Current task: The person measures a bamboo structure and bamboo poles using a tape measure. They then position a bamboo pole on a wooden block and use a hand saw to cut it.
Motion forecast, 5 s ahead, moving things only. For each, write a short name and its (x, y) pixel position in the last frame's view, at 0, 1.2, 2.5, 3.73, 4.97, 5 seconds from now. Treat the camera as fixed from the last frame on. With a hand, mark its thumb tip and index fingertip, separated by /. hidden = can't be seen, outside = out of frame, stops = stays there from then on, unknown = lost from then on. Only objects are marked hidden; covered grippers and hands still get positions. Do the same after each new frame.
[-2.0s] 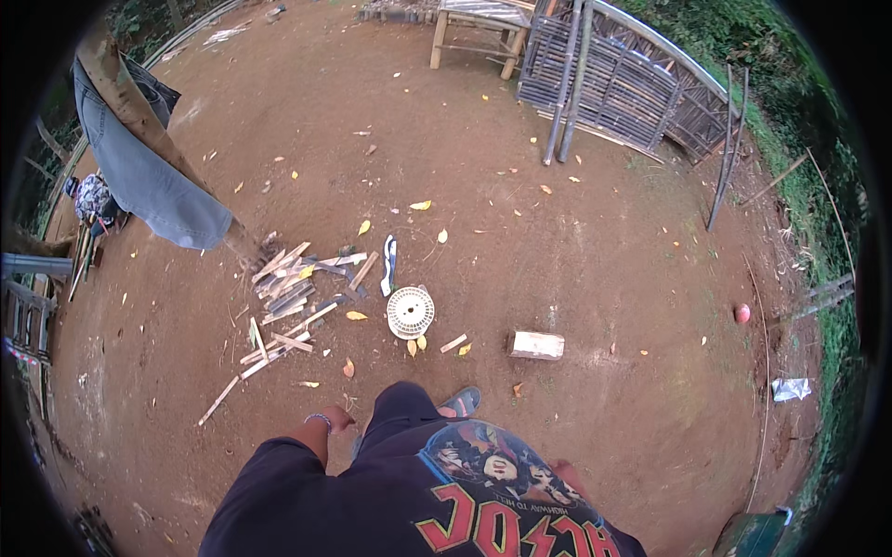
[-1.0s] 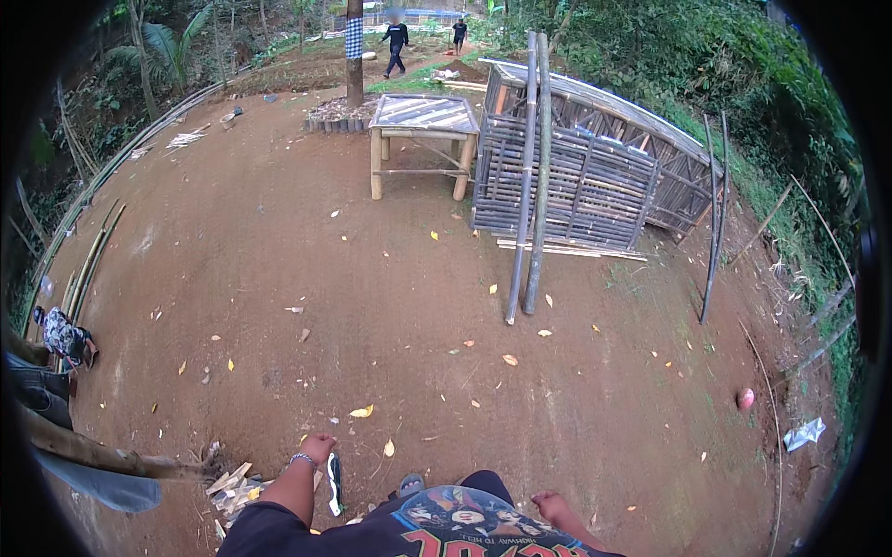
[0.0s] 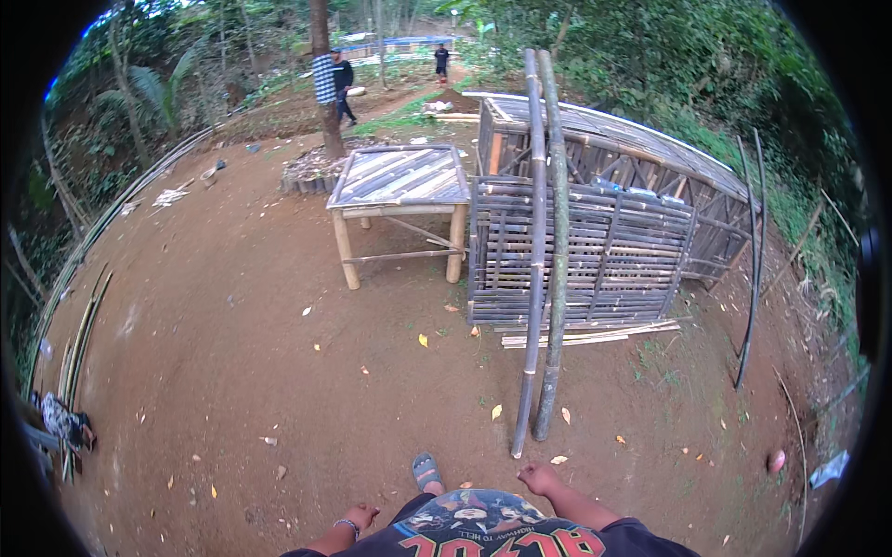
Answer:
dark purplish bamboo pole: (538, 258) (538, 258) (582, 213) hidden hidden hidden
green mottled bamboo pole: (560, 251) (560, 251) (703, 272) outside hidden hidden
left hand: (380, 509)/(373, 516) (476, 285)/(468, 288) (595, 185)/(606, 181) (734, 412)/(752, 430) outside outside
right hand: (517, 474)/(525, 475) (572, 287)/(575, 294) (647, 237)/(677, 249) (658, 503)/(665, 549) outside outside

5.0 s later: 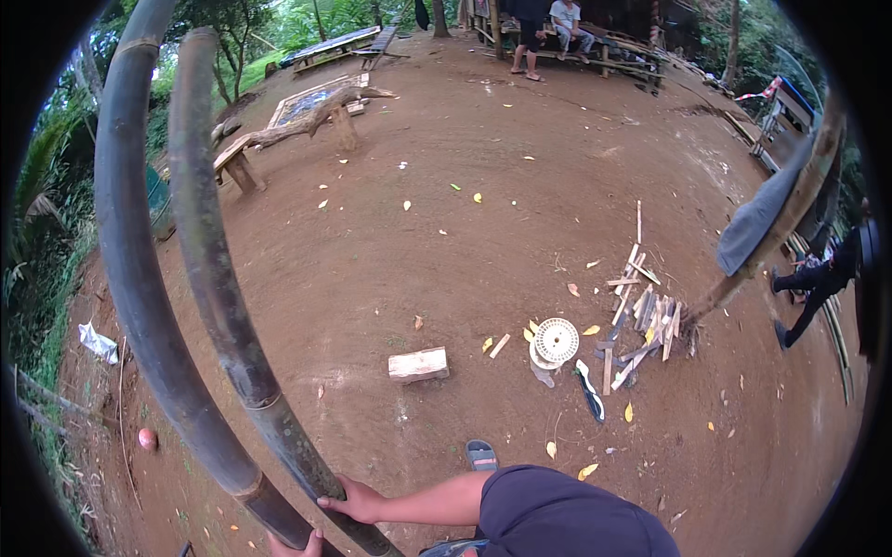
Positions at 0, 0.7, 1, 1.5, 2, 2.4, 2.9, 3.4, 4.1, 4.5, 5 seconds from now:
dark purplish bamboo pole: (151, 327) (225, 391) (267, 414) (284, 445) (317, 445) (313, 429) hidden hidden hidden hidden hidden
green mottled bamboo pole: (258, 390) (327, 381) (330, 380) (356, 425) stops
left hand: (314, 529)/(282, 512) outside outside outside (384, 554)/(355, 554) (378, 532)/(354, 528) unknown
right hand: (319, 501)/(330, 481) (346, 467)/(370, 454) (345, 457)/(370, 447) (399, 499)/(407, 486) (546, 376)/(554, 370) (555, 496)/(554, 484) (558, 498)/(575, 483) (541, 521)/(548, 508) (550, 521)/(565, 504) (551, 519)/(566, 500) (556, 526)/(570, 509)

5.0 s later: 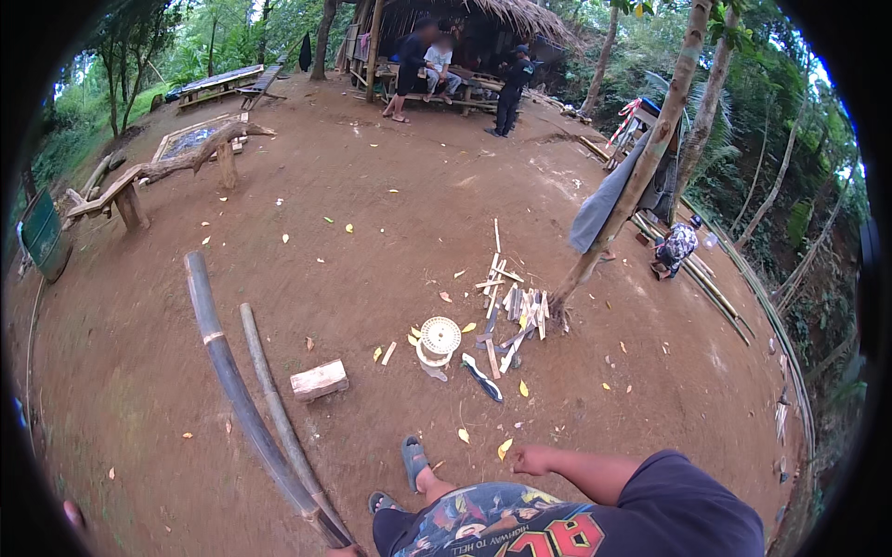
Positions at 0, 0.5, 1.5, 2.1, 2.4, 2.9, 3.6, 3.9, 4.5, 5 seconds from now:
dark purplish bamboo pole: hidden (295, 480) (322, 457) stops
green and black tape measure: (516, 362) (516, 362) (516, 362) (516, 362) (516, 362) (516, 362) (516, 362) (516, 362) (505, 369) (492, 377)
right hand: (508, 472)/(512, 458) (510, 474)/(515, 458) (498, 474)/(502, 460) (491, 472)/(498, 460) (488, 479)/(495, 468) (499, 474)/(497, 467) (500, 408)/(505, 416) (498, 378)/(500, 381) (507, 367)/(517, 364) (493, 382)/(491, 378)

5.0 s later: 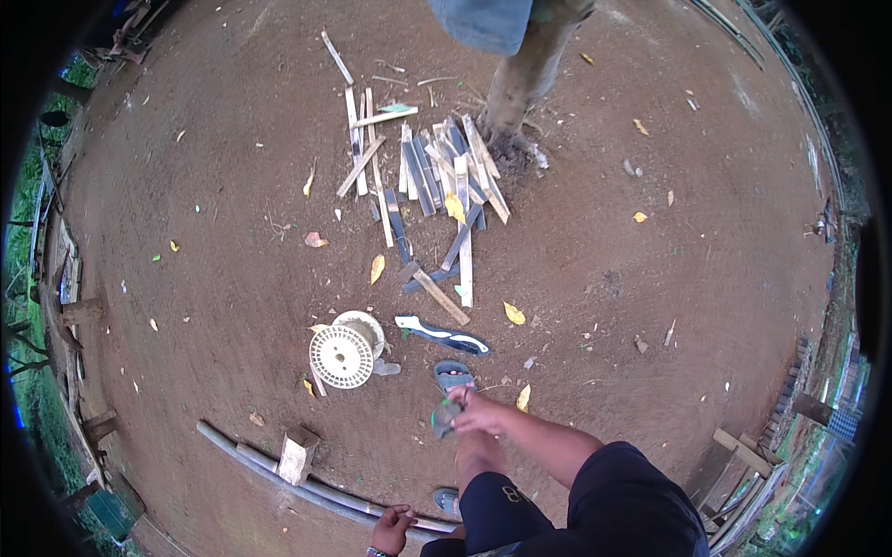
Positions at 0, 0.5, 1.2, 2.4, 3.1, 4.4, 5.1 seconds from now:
green and black tape measure: (446, 416) outside outside outside outside outside outside
left hand: (406, 513)/(405, 508) (387, 555)/(391, 547) outside outside outside (634, 534)/(636, 526) outside
right hand: (452, 425)/(448, 402) outside/(379, 528) outside outside outside outside outside

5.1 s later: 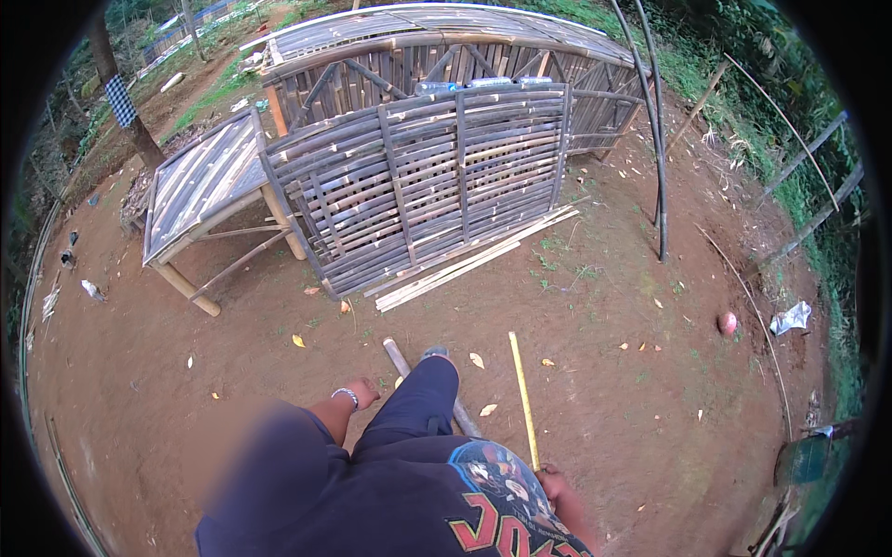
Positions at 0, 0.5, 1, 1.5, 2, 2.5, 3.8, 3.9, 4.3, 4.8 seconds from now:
green and black tape measure: (539, 478) (528, 394) (566, 305) (598, 259) (626, 207) (595, 161) (562, 118) (562, 117) (558, 115) (571, 120)
left hand: (379, 398)/(370, 394) (425, 341)/(417, 341) (505, 238)/(503, 247) (529, 233)/(531, 240) (524, 215)/(527, 219) (497, 185)/(496, 189) (450, 150)/(438, 154) (448, 150)/(437, 153) (444, 150)/(436, 152) (433, 159)/(424, 161)
right hand: (530, 479)/(532, 471) (544, 454)/(541, 454) (563, 308)/(561, 304) (628, 277)/(619, 270) (633, 221)/(622, 215) (600, 172)/(590, 169) (568, 128)/(557, 123) (567, 127)/(556, 122) (563, 125)/(552, 119) (576, 128)/(565, 121)

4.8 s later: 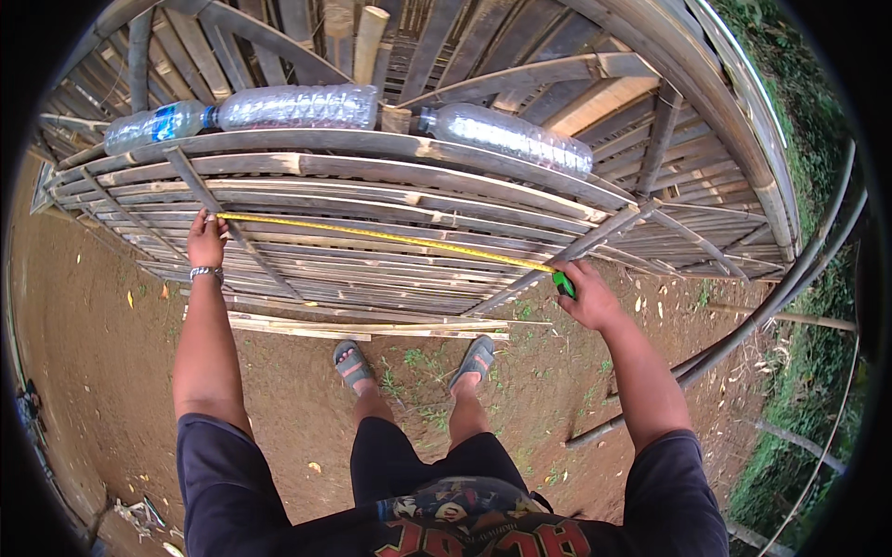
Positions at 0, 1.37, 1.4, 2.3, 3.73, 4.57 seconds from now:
green and black tape measure: (563, 284) (568, 261) (566, 265) (551, 247) (550, 241) (550, 240)
left hand: (212, 215)/(209, 206) (185, 208)/(178, 201) (184, 209)/(177, 201) (180, 206)/(181, 203) stops
right hand: (563, 298)/(558, 265) (582, 280)/(577, 254) (582, 281)/(576, 254) (569, 260)/(576, 253) stops

